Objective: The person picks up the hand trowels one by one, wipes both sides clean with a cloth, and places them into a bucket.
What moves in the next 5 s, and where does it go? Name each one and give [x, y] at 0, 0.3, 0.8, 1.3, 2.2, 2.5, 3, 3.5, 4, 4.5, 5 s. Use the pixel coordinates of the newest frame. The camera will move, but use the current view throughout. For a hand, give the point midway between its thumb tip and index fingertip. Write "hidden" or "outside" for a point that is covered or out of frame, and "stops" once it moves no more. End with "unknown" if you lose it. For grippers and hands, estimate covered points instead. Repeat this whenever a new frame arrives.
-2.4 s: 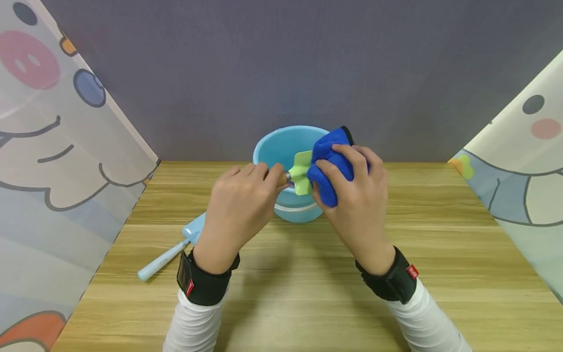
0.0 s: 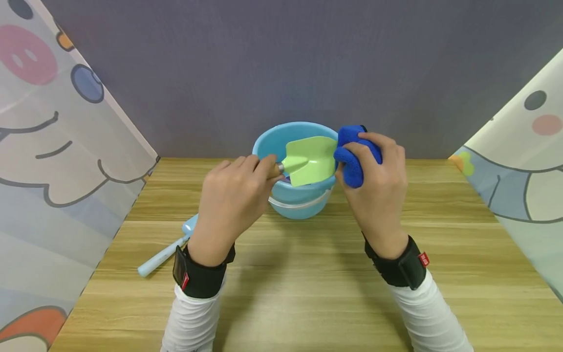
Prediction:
dark blue cloth: [355, 154] [369, 149] [369, 152] [350, 162] [317, 167] [318, 167] [318, 167] [318, 168] [318, 169] [321, 167] [323, 166]
left hand: [272, 166] [269, 164] [271, 165] [276, 171] [283, 182] stops
right hand: [350, 152] [363, 147] [361, 150] [337, 166] [300, 181] stops

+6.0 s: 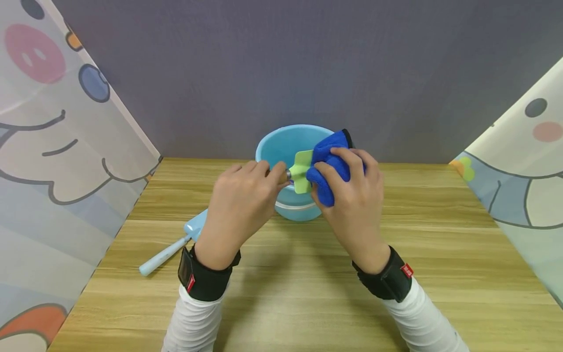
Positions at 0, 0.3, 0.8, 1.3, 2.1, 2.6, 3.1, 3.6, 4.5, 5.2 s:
green trowel with wooden handle: [294, 173] [292, 173] [297, 171] [289, 165] [281, 147] [317, 160] [316, 181] stops
dark blue cloth: [332, 165] [335, 164] [338, 165] [339, 161] [362, 150] [379, 147] [377, 149] [375, 150] [368, 152] [364, 153]
left hand: [281, 177] [279, 175] [277, 177] [269, 173] [266, 165] [298, 167] [295, 178] [303, 176] [315, 170] [263, 213]
right hand: [318, 175] [322, 173] [325, 171] [330, 166] [357, 150] [373, 145] [370, 147] [368, 149] [362, 151] [359, 153]

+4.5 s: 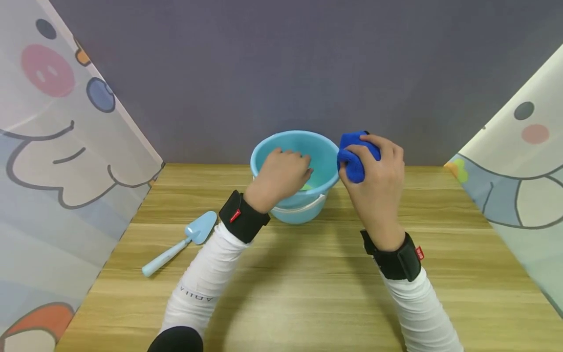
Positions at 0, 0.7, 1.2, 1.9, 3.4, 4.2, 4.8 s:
light blue trowel: [186, 242] [186, 242] [184, 243] [189, 239] [299, 174] [284, 175] [281, 177]
dark blue cloth: [355, 155] [352, 157] [351, 158] [349, 160] [341, 164] [313, 166] [310, 169]
left hand: [307, 173] [256, 214] [168, 249] [178, 255] [278, 185] [274, 187] [272, 188]
right hand: [349, 155] [347, 156] [345, 158] [342, 160] [327, 172] [296, 178] [296, 180]

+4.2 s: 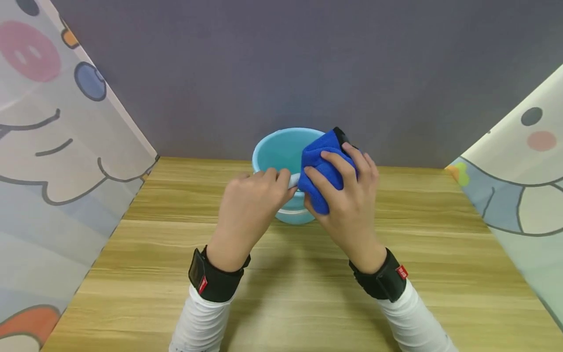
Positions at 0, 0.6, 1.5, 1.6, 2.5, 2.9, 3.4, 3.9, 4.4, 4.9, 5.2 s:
light blue trowel: [296, 179] [293, 181] [295, 181] [295, 181] [294, 181] [295, 179] [294, 178] [294, 177] [290, 174] [286, 175] [285, 176]
dark blue cloth: [325, 169] [322, 171] [325, 172] [325, 172] [324, 173] [328, 172] [333, 171] [343, 169] [352, 165] [367, 160] [365, 161]
left hand: [283, 190] [281, 192] [278, 194] [278, 194] [277, 194] [275, 194] [274, 193] [272, 191] [267, 189] [266, 188] [265, 184]
right hand: [307, 181] [307, 183] [310, 183] [309, 183] [310, 181] [315, 177] [323, 173] [334, 169] [346, 164] [361, 156] [359, 157]

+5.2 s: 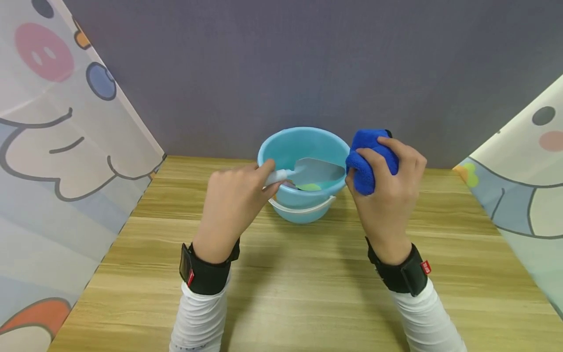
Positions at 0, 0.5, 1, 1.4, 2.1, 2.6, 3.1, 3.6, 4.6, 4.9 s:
light blue trowel: [289, 174] [283, 166] [289, 172] [291, 173] [295, 173] [299, 173] [299, 174] stops
dark blue cloth: [370, 159] [373, 159] [358, 167] [321, 180] [321, 174] [324, 173] [326, 173] [325, 172] [333, 172] [334, 172]
left hand: [270, 182] [267, 180] [272, 177] [281, 176] [285, 172] stops
right hand: [364, 156] [366, 155] [347, 167] [307, 191] [302, 183] [307, 180] [309, 180] [310, 179] [319, 175] [319, 176]

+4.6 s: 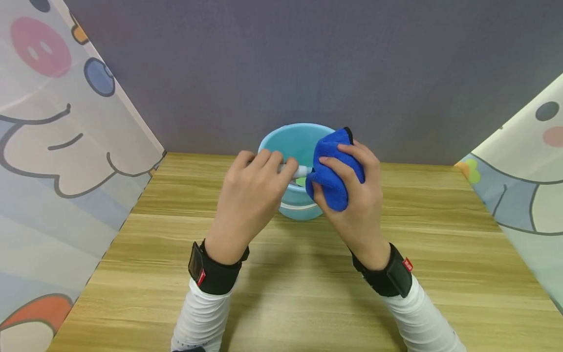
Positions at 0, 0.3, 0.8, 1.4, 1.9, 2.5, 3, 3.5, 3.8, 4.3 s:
light blue trowel: [304, 171] [304, 170] [299, 167] [297, 164] [294, 163] [294, 164] [294, 163] [294, 162] stops
dark blue cloth: [334, 169] [335, 168] [332, 168] [334, 167] [336, 166] [340, 165] [345, 164] [355, 162] [359, 160] [360, 159]
right hand: [320, 172] [320, 172] [317, 177] [320, 175] [321, 172] [328, 169] [333, 170] [345, 165] [349, 163] [351, 160]

